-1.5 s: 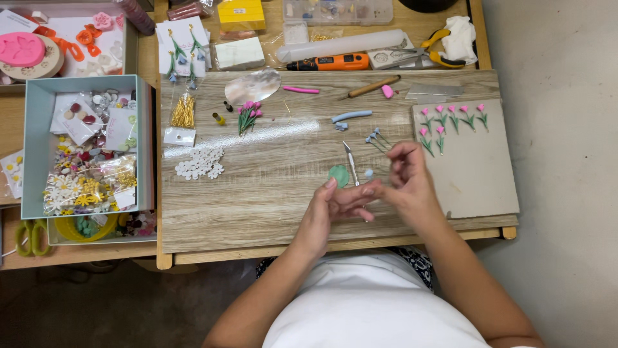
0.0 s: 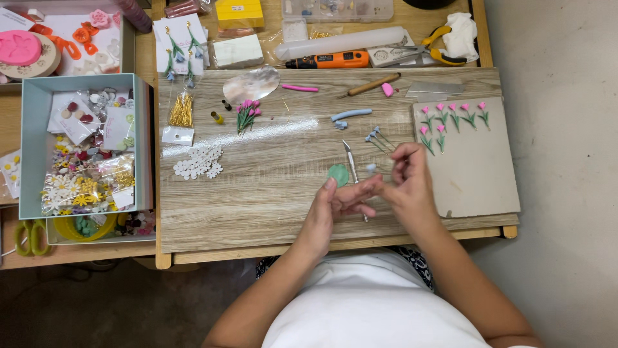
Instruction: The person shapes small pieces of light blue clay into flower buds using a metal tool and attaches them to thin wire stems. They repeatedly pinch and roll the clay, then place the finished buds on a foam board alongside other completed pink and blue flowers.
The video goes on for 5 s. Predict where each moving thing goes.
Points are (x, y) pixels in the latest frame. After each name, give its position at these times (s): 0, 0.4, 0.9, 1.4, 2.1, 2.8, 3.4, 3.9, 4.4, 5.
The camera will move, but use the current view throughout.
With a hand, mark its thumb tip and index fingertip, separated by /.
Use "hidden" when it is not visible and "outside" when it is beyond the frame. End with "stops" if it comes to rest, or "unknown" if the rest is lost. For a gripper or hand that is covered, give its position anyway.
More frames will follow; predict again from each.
light blue clay bud on wire stem: (371, 169) (369, 167) (371, 170) (366, 165) (365, 162) (356, 171) (370, 148) stops
left hand: (326, 178)/(376, 182) (320, 176)/(371, 181) (326, 175)/(377, 185) (330, 175)/(369, 181) (365, 191)/(351, 155) (365, 196)/(354, 157) (354, 190)/(356, 170) (356, 208)/(368, 188) (354, 204)/(366, 204) (352, 207)/(368, 190)
right hand: (368, 180)/(396, 155) (370, 178)/(399, 157) (356, 186)/(389, 163) (368, 176)/(400, 155) (378, 173)/(380, 171) (360, 188)/(357, 181) (378, 158)/(379, 155) (349, 196)/(348, 183) (355, 182)/(345, 183) (385, 163)/(345, 180)

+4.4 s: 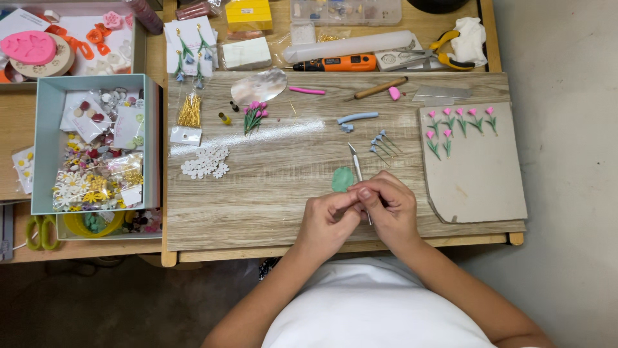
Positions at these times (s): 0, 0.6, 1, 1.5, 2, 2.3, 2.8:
silver craft knife: (359, 176) (359, 176) (359, 176) (359, 176) (364, 185) (376, 186) (398, 187)
flat green clay piece: (342, 180) (342, 180) (342, 180) (342, 180) (342, 180) (346, 185) (346, 200)
left hand: (359, 208)/(371, 208) (357, 211)/(373, 195) (370, 219)/(386, 199) (362, 208)/(368, 197) (342, 176)/(347, 165) (346, 176)/(345, 171) (345, 193)/(344, 192)
right hand: (361, 187)/(350, 187) (391, 168)/(351, 184) (388, 180)/(362, 197) (378, 179)/(379, 204) (362, 185)/(370, 176) (374, 188)/(381, 185) (393, 180)/(390, 163)

